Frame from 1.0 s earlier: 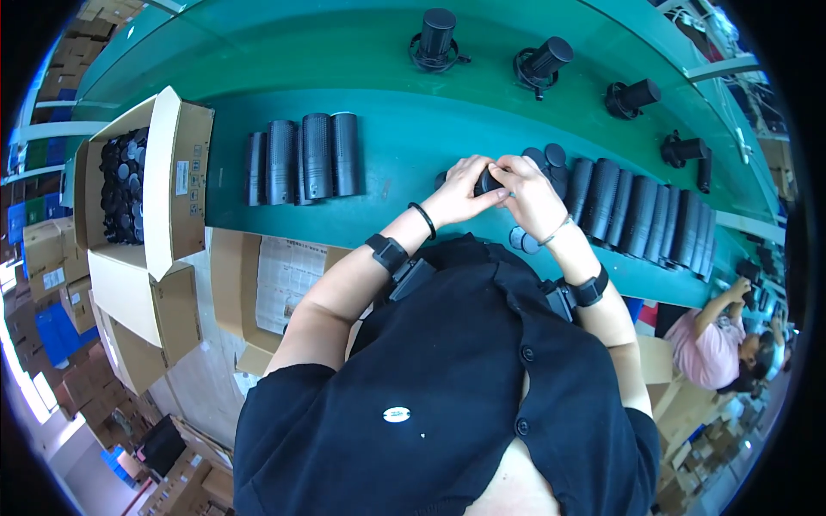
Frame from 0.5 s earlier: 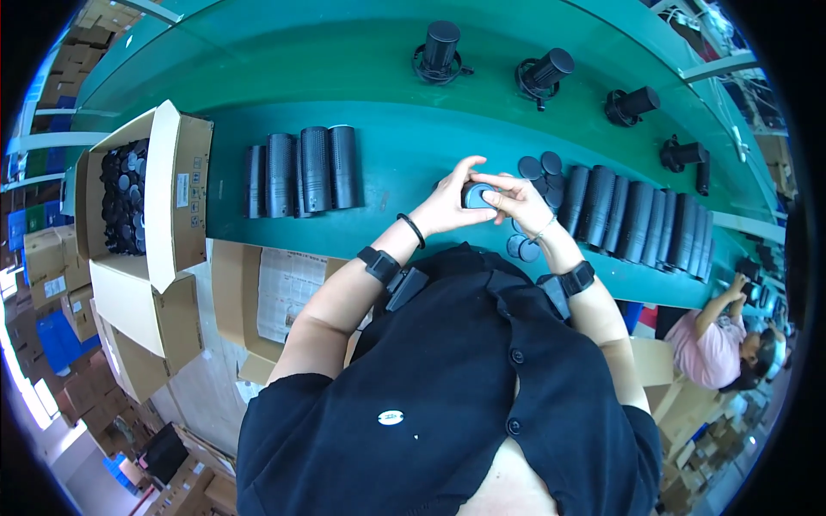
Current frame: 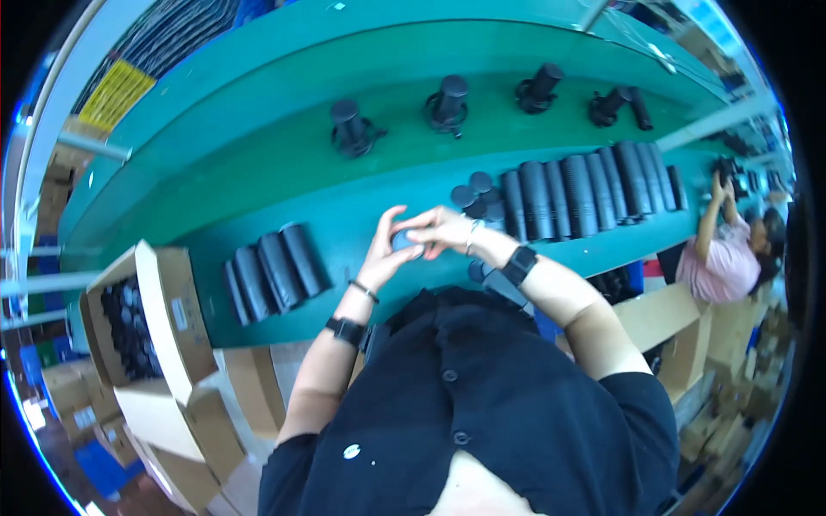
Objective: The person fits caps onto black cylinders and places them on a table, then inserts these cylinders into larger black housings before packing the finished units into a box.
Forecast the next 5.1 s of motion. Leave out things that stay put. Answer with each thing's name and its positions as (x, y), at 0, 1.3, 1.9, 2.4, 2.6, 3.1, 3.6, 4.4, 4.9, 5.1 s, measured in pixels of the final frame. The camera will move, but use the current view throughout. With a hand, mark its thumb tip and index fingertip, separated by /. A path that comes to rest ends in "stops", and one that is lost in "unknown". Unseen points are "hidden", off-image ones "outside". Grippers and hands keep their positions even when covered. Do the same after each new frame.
black cylinder with cap: (403, 241) (261, 167) (342, 150) stops
black tube: (305, 259) (305, 259) (305, 259) (305, 259) (305, 259) (305, 259) (305, 259) (305, 259) (305, 259) (368, 261)
black tube: (280, 270) (280, 270) (280, 270) (280, 270) (280, 270) (280, 270) (280, 270) (284, 268) (287, 267) (308, 253)
left hand: (420, 249)/(405, 209) (280, 171)/(253, 169) (470, 240)/(446, 231) (489, 249)/(462, 242) (483, 247)/(460, 235) (484, 248)/(470, 233) (492, 256)/(471, 242) (301, 241)/(271, 228) (291, 248)/(254, 219) (377, 246)/(349, 205)
right hand: (410, 235)/(398, 229) (435, 221)/(432, 206) (410, 218)/(419, 214) (419, 209)/(424, 201) (424, 210)/(428, 205) (435, 203)/(435, 194) (437, 193)/(437, 185) (461, 248)/(459, 241) (464, 218)/(465, 215) (460, 213)/(455, 206)

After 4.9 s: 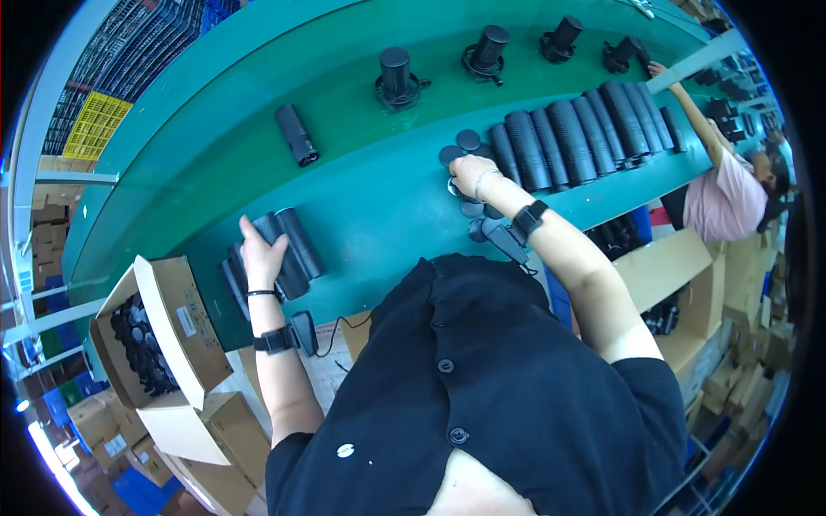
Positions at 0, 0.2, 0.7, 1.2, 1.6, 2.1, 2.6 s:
black tube: (301, 243) (361, 238) (394, 215) stops
black tube: (281, 257) (299, 239) (330, 221) stops
left hand: (283, 236)/(241, 214) (369, 220)/(335, 183) (477, 205)/(460, 173) (471, 197)/(470, 178) (471, 187)/(469, 173) (448, 181)/(451, 168) (457, 178)/(450, 181)
right hand: (455, 179)/(456, 176) (450, 175)/(444, 168) (434, 170)/(432, 165) (429, 172)/(430, 168) (436, 167)/(438, 161) (449, 158)/(456, 156) (447, 156)/(456, 154)

